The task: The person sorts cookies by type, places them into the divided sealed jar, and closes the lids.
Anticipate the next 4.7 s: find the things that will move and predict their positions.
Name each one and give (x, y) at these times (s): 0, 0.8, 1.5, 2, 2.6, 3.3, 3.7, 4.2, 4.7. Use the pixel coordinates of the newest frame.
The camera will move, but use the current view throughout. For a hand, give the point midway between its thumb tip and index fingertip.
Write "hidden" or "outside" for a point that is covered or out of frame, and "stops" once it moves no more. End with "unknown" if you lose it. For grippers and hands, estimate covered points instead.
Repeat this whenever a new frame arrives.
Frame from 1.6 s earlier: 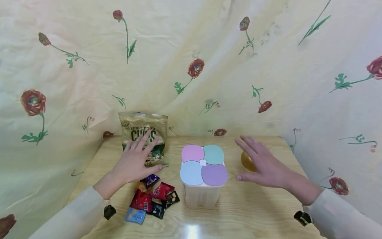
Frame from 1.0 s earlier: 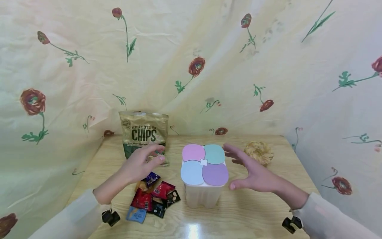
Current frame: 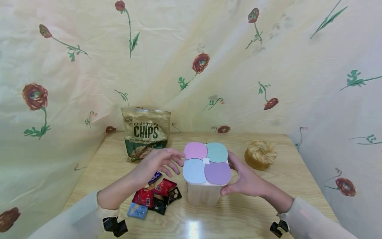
left hand: (186, 154) (192, 166) (191, 165) (189, 162) (191, 163) (189, 165) (191, 163) (195, 152) (201, 147)

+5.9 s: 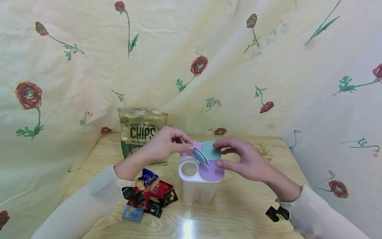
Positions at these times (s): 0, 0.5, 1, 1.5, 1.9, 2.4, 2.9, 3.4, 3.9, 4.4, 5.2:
dark blue cookie packet: (149, 177) (149, 177) (149, 177) (149, 177) (149, 177) (149, 177) (150, 178) (151, 178) (150, 176) (147, 176) (151, 154)
left hand: (199, 148) (199, 149) (199, 149) (184, 146) (162, 160) (156, 172) (155, 175) (154, 175) (153, 172) (151, 173) (155, 149)
right hand: (222, 155) (216, 160) (215, 164) stops

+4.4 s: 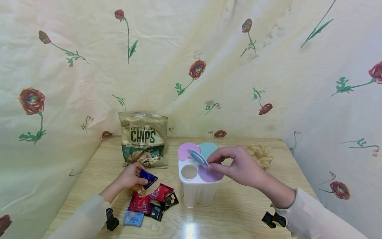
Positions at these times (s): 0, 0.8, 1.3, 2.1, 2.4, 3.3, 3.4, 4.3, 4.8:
dark blue cookie packet: (147, 179) (150, 156) (174, 159) (183, 168) (184, 168) (187, 168) stops
left hand: (152, 176) (155, 151) (175, 154) (189, 163) (192, 166) (194, 170) (196, 171) (200, 172) (193, 167)

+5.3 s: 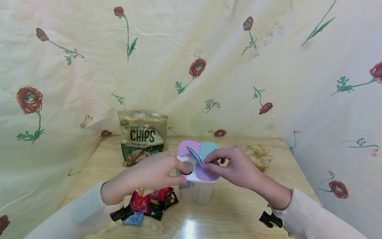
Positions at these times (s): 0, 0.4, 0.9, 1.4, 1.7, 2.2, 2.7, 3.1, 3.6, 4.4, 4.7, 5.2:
left hand: (194, 177) (193, 148) (196, 148) (196, 148) (196, 148) (195, 147) (174, 149) (170, 176) (170, 186) stops

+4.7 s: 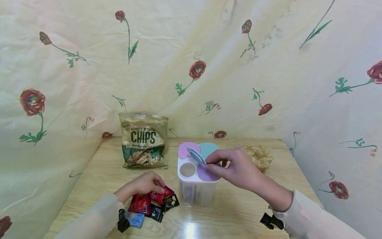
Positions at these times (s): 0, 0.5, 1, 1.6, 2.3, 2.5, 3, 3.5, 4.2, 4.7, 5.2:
red cookie packet: (161, 194) (161, 193) (159, 190) (158, 190) (155, 192) (157, 185) (158, 157) (175, 154) (187, 166) (188, 167) (191, 168)
left hand: (171, 190) (169, 188) (167, 184) (165, 185) (160, 186) (162, 180) (164, 152) (176, 150) (193, 164) (194, 167) (197, 169)

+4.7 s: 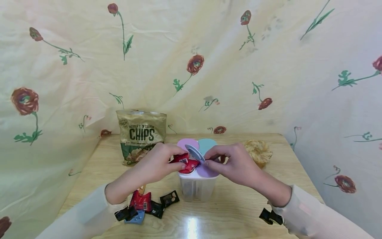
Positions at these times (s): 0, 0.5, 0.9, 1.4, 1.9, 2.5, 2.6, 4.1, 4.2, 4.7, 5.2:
red cookie packet: (186, 163) (189, 165) (189, 166) (189, 167) (189, 167) (188, 175) (187, 177) (187, 187) stops
left hand: (193, 163) (196, 165) (196, 164) (198, 173) (196, 168) (193, 172) (195, 171) (190, 149) (189, 149) (185, 148) (164, 159)

